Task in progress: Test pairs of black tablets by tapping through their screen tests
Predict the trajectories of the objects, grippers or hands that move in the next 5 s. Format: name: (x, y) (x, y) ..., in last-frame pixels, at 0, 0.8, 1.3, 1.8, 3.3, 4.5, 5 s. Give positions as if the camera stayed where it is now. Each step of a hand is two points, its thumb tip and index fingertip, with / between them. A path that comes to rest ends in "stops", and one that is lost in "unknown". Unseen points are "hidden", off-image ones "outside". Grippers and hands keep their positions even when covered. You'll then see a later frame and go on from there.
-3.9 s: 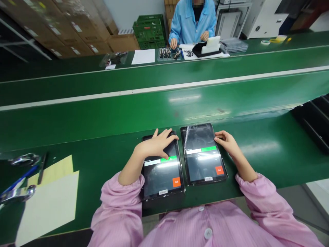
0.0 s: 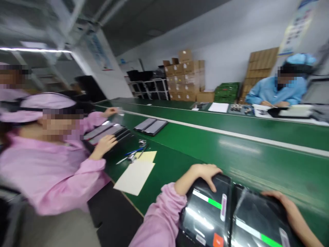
black tablet: (207, 208) (207, 206) (208, 205) (208, 205) (222, 184) hidden (296, 230)
black tablet: (260, 223) outside (268, 246) outside (263, 237) hidden outside
left hand: (214, 196)/(222, 177) (196, 177)/(204, 170) (193, 197)/(210, 169) (213, 208)/(226, 184) (232, 197)/(231, 196) unknown
right hand: (274, 191)/(262, 194) (289, 197)/(265, 194) outside/(256, 242) (289, 221)/(284, 214) (291, 244)/(280, 237) outside/(260, 219) unknown

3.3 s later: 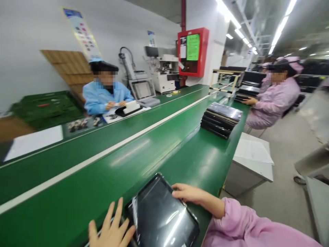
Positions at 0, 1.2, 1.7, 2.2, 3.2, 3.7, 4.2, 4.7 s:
black tablet: (111, 239) hidden (169, 181) (187, 159) (213, 126) (207, 127) stops
black tablet: (162, 216) hidden (194, 194) (202, 169) (212, 136) (215, 137) hidden hidden
right hand: (168, 198)/(168, 197) (162, 233)/(152, 210) (211, 137)/(208, 135) (211, 133)/(209, 130) (223, 132)/(219, 131) (202, 138)/(202, 139) (186, 146)/(186, 144) (90, 219)/(91, 219)

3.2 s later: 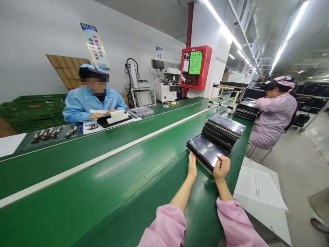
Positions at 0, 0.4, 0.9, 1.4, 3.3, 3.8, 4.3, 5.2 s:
black tablet: (207, 151) (136, 215) stops
left hand: (193, 154)/(191, 150) (179, 181)/(180, 176) outside unknown
right hand: (219, 160)/(215, 157) (193, 163)/(193, 164) (172, 173)/(174, 169) outside unknown

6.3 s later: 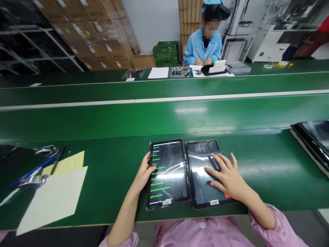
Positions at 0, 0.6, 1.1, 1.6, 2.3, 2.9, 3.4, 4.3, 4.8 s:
black tablet: (168, 172) (169, 172) (169, 172) (167, 173) (170, 172) (171, 173) (177, 154) (170, 170) (169, 173)
black tablet: (209, 173) (209, 173) (209, 173) (209, 172) (210, 170) (211, 170) (207, 167) (209, 172) (209, 173)
left hand: (155, 164)/(151, 151) (163, 150)/(159, 139) (184, 160)/(181, 153) (179, 156)/(179, 147) (184, 131)/(185, 141) (184, 133)/(181, 142) (184, 146)/(185, 143) (179, 143)/(177, 140) (176, 152)/(181, 137)
right hand: (209, 180)/(205, 168) (221, 141)/(215, 134) (216, 145)/(208, 148) (221, 141)/(211, 145) (226, 137)/(216, 140) (222, 135)/(217, 140) (214, 136)/(214, 143) (216, 141)/(209, 144) (208, 163)/(210, 134)

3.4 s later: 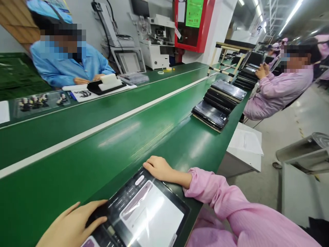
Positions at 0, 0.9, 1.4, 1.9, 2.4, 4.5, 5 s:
black tablet: (98, 239) outside outside outside outside outside outside
black tablet: (147, 213) (151, 218) (153, 217) (154, 215) (154, 215) hidden hidden
left hand: (106, 213)/(111, 202) (84, 227)/(87, 215) outside/(93, 205) outside/(84, 201) outside/(102, 199) (119, 221)/(114, 201) (115, 220)/(112, 202)
right hand: (141, 163)/(147, 170) (142, 172)/(139, 179) (147, 206)/(133, 168) (149, 196)/(137, 161) (154, 197)/(137, 162) unknown

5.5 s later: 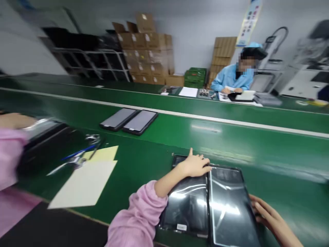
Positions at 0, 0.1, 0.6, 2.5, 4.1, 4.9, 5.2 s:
black tablet: (187, 197) (185, 195) (186, 193) hidden outside hidden hidden
black tablet: (231, 206) (234, 214) (237, 211) hidden hidden hidden hidden
black tablet: (119, 118) (119, 118) (119, 118) (119, 118) hidden hidden (163, 123)
black tablet: (140, 121) (140, 121) (140, 121) (140, 121) (140, 121) (140, 121) (191, 128)
left hand: (213, 168)/(209, 164) (212, 164)/(210, 162) (181, 145)/(178, 149) unknown
right hand: (254, 200)/(248, 197) (253, 198)/(244, 198) (252, 193)/(244, 192) unknown

